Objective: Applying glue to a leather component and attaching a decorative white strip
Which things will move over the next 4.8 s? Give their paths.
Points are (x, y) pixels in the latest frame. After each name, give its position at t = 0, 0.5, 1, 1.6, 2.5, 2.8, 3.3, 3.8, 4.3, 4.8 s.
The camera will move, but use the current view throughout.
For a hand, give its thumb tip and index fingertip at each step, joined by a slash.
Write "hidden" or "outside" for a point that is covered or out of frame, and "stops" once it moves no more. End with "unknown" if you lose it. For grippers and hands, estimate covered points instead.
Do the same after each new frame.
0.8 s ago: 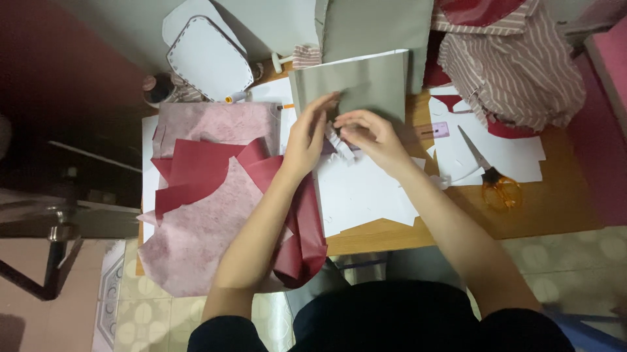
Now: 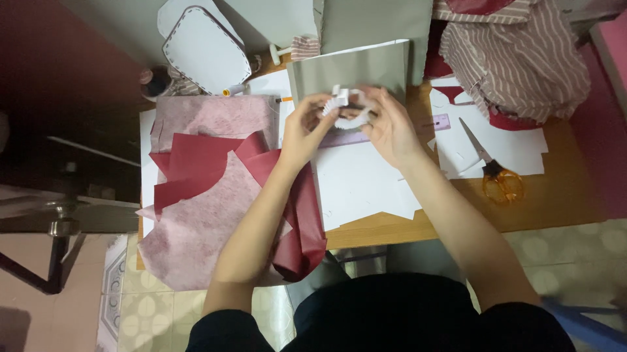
white pleated paper strip: (347, 108) (347, 100) (351, 104) (351, 111) (354, 117) (354, 118) (354, 110) (347, 111) (352, 114) (339, 112)
left hand: (339, 112)/(333, 98) (345, 117)/(329, 97) (342, 114)/(332, 95) (342, 123)/(343, 104) (342, 122)/(343, 113) (342, 122)/(343, 113) (341, 121)/(334, 107) (332, 113)/(329, 92) (342, 117)/(339, 96) (335, 110)/(335, 94)
right hand: (384, 90)/(364, 90) (363, 103)/(368, 86) (363, 106)/(379, 94) (358, 113)/(352, 111) (359, 115)/(366, 106) (356, 113)/(363, 106) (358, 113)/(374, 102) (354, 123)/(368, 94) (359, 122)/(360, 90) (350, 109)/(348, 93)

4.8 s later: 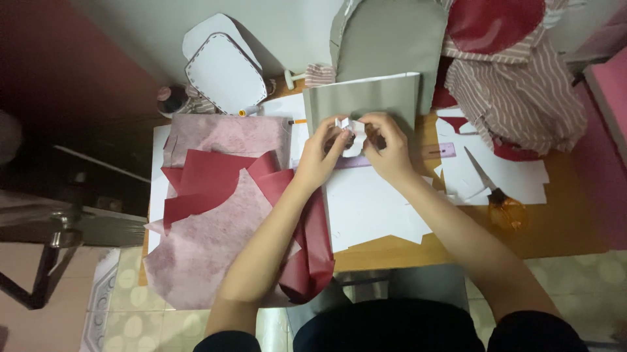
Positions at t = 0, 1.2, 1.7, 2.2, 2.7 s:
left hand: (348, 134)/(348, 119) (346, 133)/(352, 129) (346, 132)/(352, 127) (336, 127)/(342, 118) (333, 123)/(337, 112)
right hand: (361, 134)/(361, 119) (363, 134)/(353, 133) (359, 135)/(352, 135) (367, 134)/(357, 127) (359, 143)/(350, 133)

